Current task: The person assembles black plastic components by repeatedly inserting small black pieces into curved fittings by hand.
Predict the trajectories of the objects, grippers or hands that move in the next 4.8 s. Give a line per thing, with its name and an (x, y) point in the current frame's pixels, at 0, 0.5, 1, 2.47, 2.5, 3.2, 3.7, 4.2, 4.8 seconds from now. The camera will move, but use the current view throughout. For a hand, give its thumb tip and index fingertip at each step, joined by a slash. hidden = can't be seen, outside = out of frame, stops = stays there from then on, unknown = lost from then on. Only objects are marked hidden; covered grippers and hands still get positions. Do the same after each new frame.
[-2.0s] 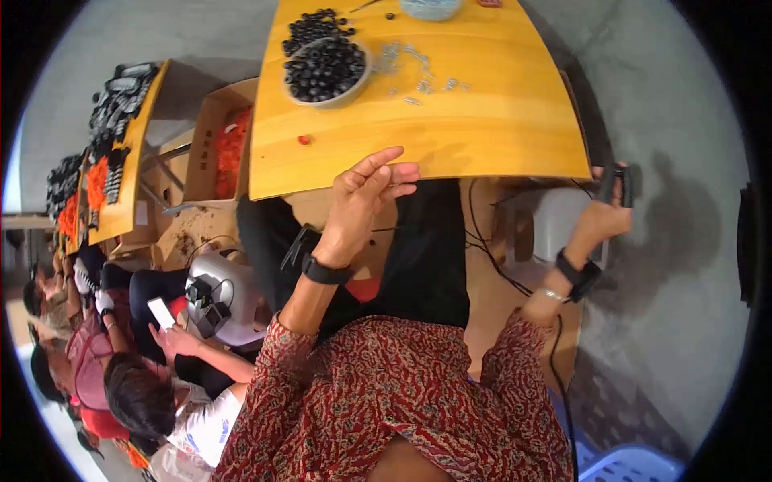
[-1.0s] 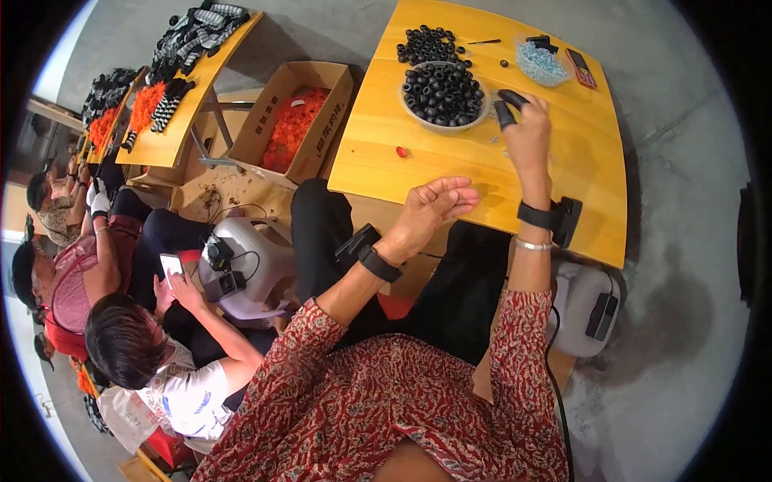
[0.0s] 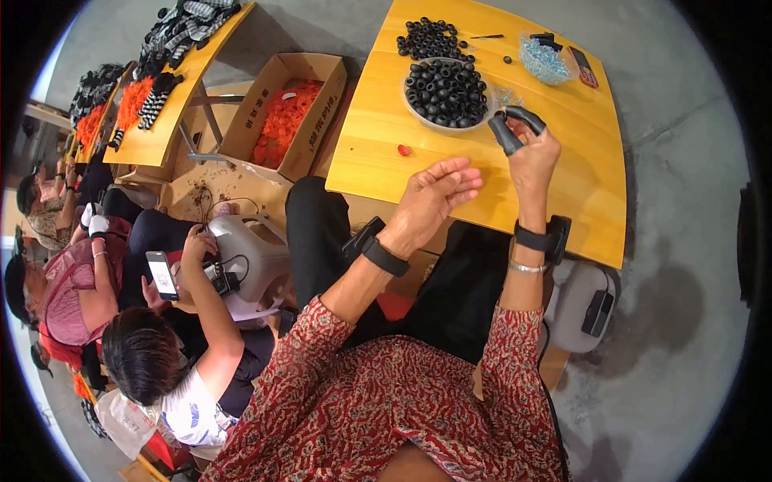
black plastic ring bead: (499, 116) (480, 170) (477, 187) (480, 183) (483, 185) (489, 207) (492, 214) (483, 215) (467, 191)
small silver screw: hidden hidden hidden (530, 178) (528, 185) (492, 215) (493, 214) hidden hidden
left hand: (460, 173)/(469, 163) (469, 165)/(483, 155) (472, 183)/(482, 175) (469, 184)/(481, 174) (469, 185)/(483, 175) (482, 210)/(490, 194) (485, 217)/(493, 201) (475, 215)/(483, 207) (457, 192)/(464, 184)
right hand: (496, 122)/(506, 112) (485, 175)/(499, 147) (504, 189)/(512, 166) (535, 186)/(541, 179) (532, 195)/(538, 188) (499, 228)/(506, 217) (500, 231)/(511, 221) (493, 226)/(504, 216) (482, 199)/(481, 190)

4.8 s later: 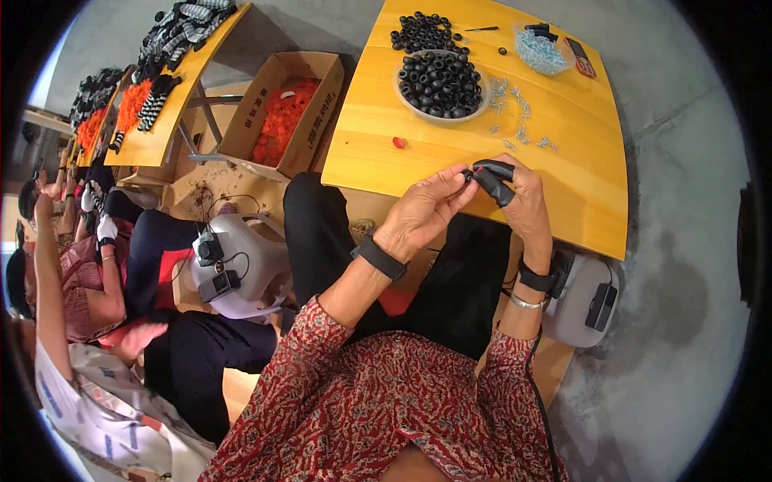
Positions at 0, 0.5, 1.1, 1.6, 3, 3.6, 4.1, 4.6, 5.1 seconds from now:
black plastic ring bead: (467, 175) (468, 173) (469, 172) (469, 165) (486, 184) (490, 185) (488, 183) (490, 187) (494, 192)
small black plastic insert: hidden hidden hidden hidden hidden (514, 193) (502, 196) stops
left hand: (457, 175)/(464, 168) (458, 176)/(464, 164) (458, 174)/(465, 162) (457, 168)/(467, 155) (476, 187)/(487, 173) (477, 189)/(490, 173) (476, 189)/(486, 173) (478, 194)/(488, 174) (484, 198)/(494, 177)
right hand: (483, 181)/(482, 172) (495, 101)/(499, 96) (493, 97)/(494, 95) (525, 155)/(512, 138) (512, 188)/(513, 172) (521, 202)/(520, 185) (501, 207)/(514, 192) stops

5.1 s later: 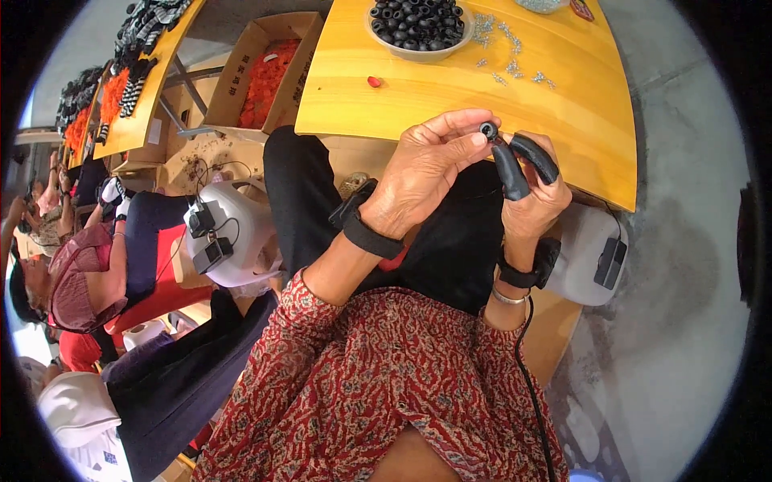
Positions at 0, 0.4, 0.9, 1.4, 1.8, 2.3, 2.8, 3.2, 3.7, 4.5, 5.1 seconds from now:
black plastic ring bead: (489, 130) (488, 130) (487, 130) (488, 133) (486, 136) (489, 139) (481, 137) (489, 142) (490, 147) (489, 146) (499, 154)
small black plastic insert: (497, 141) (498, 142) (495, 142) (494, 144) (493, 147) (492, 150) (491, 152) (490, 154) (491, 158) (491, 159) (501, 167)
right hand: (497, 150)/(512, 136) (497, 151)/(511, 137) (495, 150)/(510, 138) (496, 152)/(512, 140) (493, 153)/(510, 143) (492, 154)/(511, 148) (484, 159)/(498, 150) (489, 158)/(503, 152) (486, 163)/(508, 141) (488, 164)/(500, 156) (491, 168)/(497, 134)

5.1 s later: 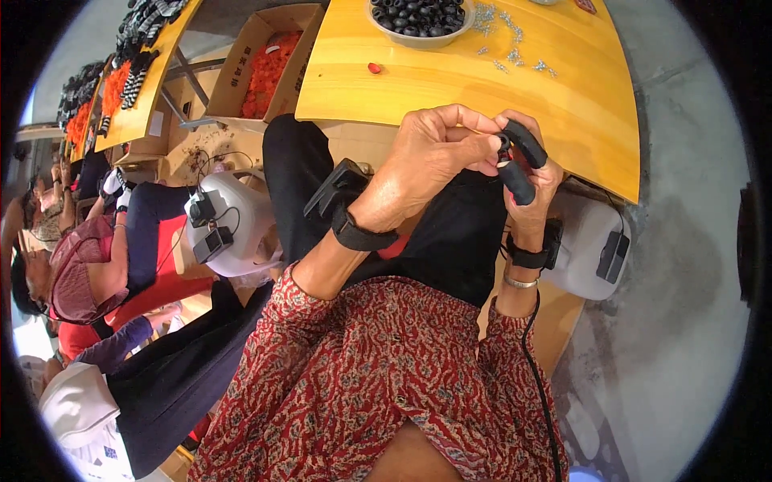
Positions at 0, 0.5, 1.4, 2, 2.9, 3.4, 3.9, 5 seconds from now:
black plastic ring bead: (502, 142) (500, 136) (515, 148) (524, 157) (520, 159) (505, 163) (503, 146) (496, 138)
small black plastic insert: (504, 155) (502, 149) (515, 163) (524, 170) (517, 172) (510, 166) (503, 159) (500, 149)
left hand: (494, 140)/(500, 133) (492, 134)/(494, 127) (513, 184)/(516, 119) (519, 191)/(530, 133) (503, 153)/(521, 126) (491, 152)/(509, 136) (489, 141)/(506, 132) (485, 139)/(496, 127)
right hand: (494, 156)/(500, 121) (495, 151)/(495, 120) (508, 158)/(517, 134) (512, 161)/(527, 140) (511, 165)/(521, 142) (500, 167)/(503, 142) (493, 160)/(521, 150) (494, 156)/(514, 150)

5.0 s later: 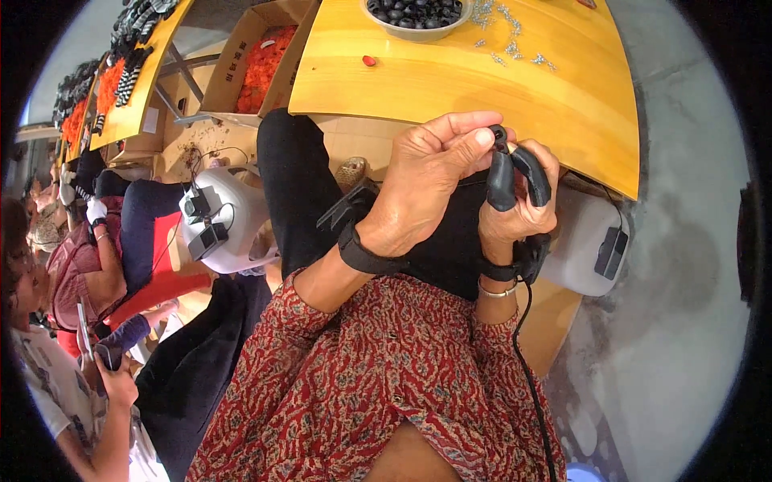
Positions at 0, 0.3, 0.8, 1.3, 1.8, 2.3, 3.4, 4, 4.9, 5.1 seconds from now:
black plastic ring bead: (497, 134) (492, 130) (499, 132) (495, 130) (502, 142) (505, 157) (531, 188) (521, 201) (633, 194) hidden
left hand: (486, 135)/(497, 123) (481, 128)/(492, 117) (483, 131)/(495, 119) (483, 130)/(495, 115) (493, 141)/(504, 128) (502, 154)/(505, 123) (520, 219)/(540, 159) (515, 228)/(530, 173) (499, 187)/(508, 143) (465, 131)/(473, 112)
right hand: (495, 152)/(515, 147) (491, 151)/(513, 144) (496, 152)/(521, 145) (493, 151)/(513, 143) (492, 162)/(522, 145) (488, 170)/(508, 141) (508, 192)/(537, 163) (504, 206)/(525, 178) (620, 198)/(635, 186) (658, 183)/(653, 182)

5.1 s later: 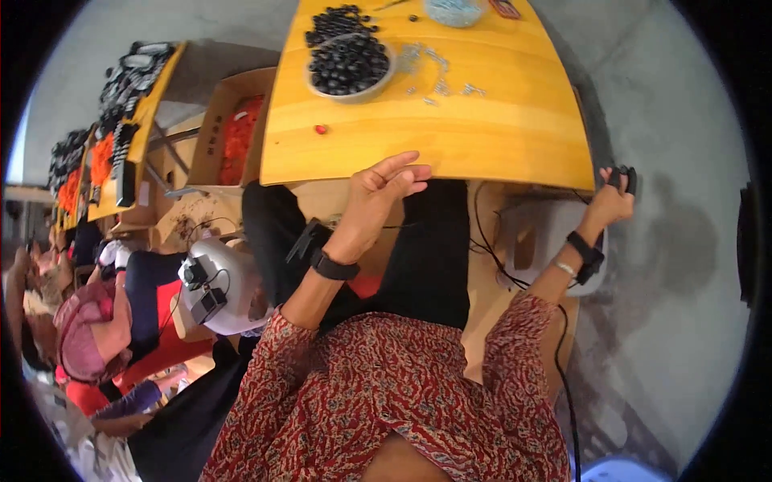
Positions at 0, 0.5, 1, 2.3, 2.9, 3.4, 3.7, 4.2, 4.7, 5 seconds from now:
black plastic ring bead: hidden hidden hidden (417, 122) (412, 150) (407, 151) (409, 146) (404, 145) stops
left hand: (411, 173)/(418, 155) (397, 158)/(406, 145) (412, 161)/(421, 148) (392, 121)/(417, 114) (399, 152)/(417, 136) (390, 150)/(412, 137) (391, 146)/(414, 137) (393, 145)/(411, 134) (391, 145)/(408, 134) (389, 145)/(405, 133)
right hand: (619, 167)/(614, 169) (587, 126)/(591, 120) (424, 56)/(421, 49) (428, 124)/(432, 109) (434, 167)/(441, 146) (447, 170)/(456, 152) (479, 151)/(487, 137) (489, 116)/(493, 108) (466, 111)/(470, 103) (473, 112)/(475, 102)

